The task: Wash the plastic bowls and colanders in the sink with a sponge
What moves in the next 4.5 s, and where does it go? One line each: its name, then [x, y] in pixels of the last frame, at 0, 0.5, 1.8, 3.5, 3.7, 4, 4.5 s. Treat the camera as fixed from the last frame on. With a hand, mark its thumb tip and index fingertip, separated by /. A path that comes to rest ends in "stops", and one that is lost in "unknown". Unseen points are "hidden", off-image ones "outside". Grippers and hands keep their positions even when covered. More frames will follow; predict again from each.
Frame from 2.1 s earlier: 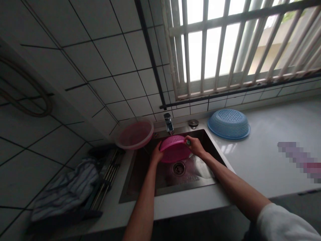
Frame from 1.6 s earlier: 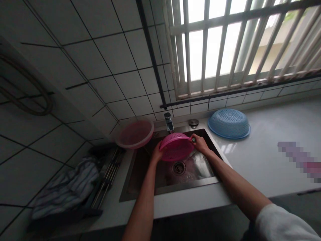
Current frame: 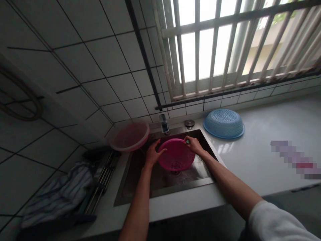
bright pink plastic colander: [176, 155] [171, 159] [179, 160] [184, 152] [184, 149] [189, 152] [182, 148]
green sponge: [188, 142] hidden [179, 151] hidden [170, 153] [172, 147] [171, 158]
left hand: [166, 147]/[161, 137] [158, 152]/[159, 151] [166, 155]/[168, 153] [171, 153]/[172, 145] [171, 156]/[173, 149] [175, 160]/[175, 147] [164, 142]/[173, 145]
right hand: [185, 143]/[184, 142] [183, 136]/[187, 145] [181, 153]/[176, 147] unknown

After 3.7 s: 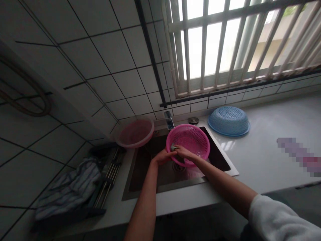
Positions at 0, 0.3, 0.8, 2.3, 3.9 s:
bright pink plastic colander: [188, 145] [194, 148] [186, 144] [189, 150] [188, 154]
green sponge: [174, 149] [176, 143] [175, 154] [174, 146] [173, 162]
left hand: [176, 152]/[177, 146] [181, 156]/[180, 143] [168, 138]/[177, 141] [174, 142]/[176, 139] [171, 141]/[173, 138]
right hand: [174, 149]/[172, 148] [176, 147]/[175, 143] [175, 158]/[175, 157] [177, 149]/[173, 145] [176, 164]/[172, 163]

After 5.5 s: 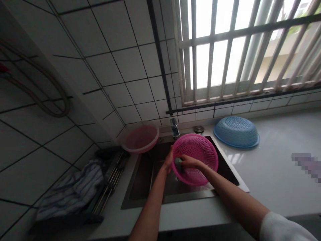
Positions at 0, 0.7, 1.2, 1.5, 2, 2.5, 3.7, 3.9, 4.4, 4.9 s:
green sponge: hidden [184, 147] [179, 157] [177, 162] [178, 164] [177, 163] [178, 157] [184, 147] [187, 146] [188, 145]
left hand: [173, 146]/[182, 149] [176, 146]/[186, 149] [176, 147]/[187, 149] [171, 146]/[180, 152] [172, 146]/[181, 149] [175, 148]/[176, 145] [174, 148]/[181, 150] [177, 147]/[183, 148] stops

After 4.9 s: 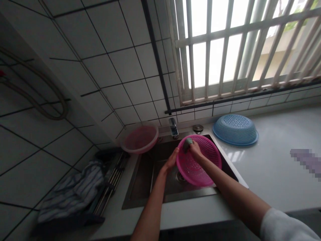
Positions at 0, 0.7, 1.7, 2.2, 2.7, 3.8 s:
bright pink plastic colander: [199, 160] [195, 159] [191, 152] [196, 157] [197, 159] [197, 161]
green sponge: [187, 145] [179, 162] [177, 160] [179, 152] [179, 153] [185, 146]
right hand: [186, 145]/[185, 145] [182, 164]/[177, 162] [179, 161]/[176, 160] [181, 156]/[178, 154] [181, 155]/[178, 154] [185, 146]/[183, 144]

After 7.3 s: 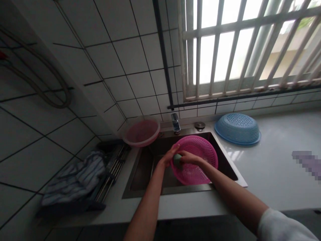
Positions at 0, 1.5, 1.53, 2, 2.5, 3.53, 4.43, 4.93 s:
bright pink plastic colander: [195, 160] [195, 158] [195, 158] [195, 158] [197, 158] [196, 149] [195, 154] [197, 156]
green sponge: [177, 159] [177, 156] [177, 156] [178, 155] [179, 153] [183, 146] [179, 149] [179, 150]
right hand: [179, 159]/[176, 157] [178, 156]/[177, 155] [177, 157]/[176, 157] [178, 156]/[177, 156] [180, 152]/[179, 153] [183, 147]/[181, 146] [182, 149]/[178, 144] [182, 150]/[179, 149]

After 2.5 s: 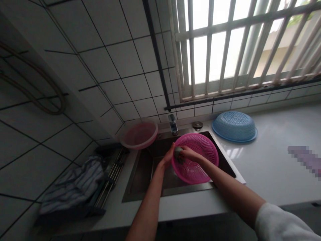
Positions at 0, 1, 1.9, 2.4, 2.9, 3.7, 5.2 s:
bright pink plastic colander: [195, 158] [195, 150] [194, 155] stops
green sponge: [178, 154] [182, 147] [177, 150] [178, 151] [177, 155] [185, 144] [177, 152]
left hand: [174, 144]/[182, 148] [177, 146]/[178, 145] [175, 143]/[178, 142] [173, 143]/[181, 146] [173, 143]/[182, 148] [175, 143]/[184, 144] [174, 144]/[181, 145]
right hand: [178, 153]/[178, 154] [182, 148]/[180, 147] [181, 150]/[177, 146] [180, 151]/[178, 150] [178, 156]/[177, 156] [185, 142]/[184, 142] [179, 153]/[177, 153]

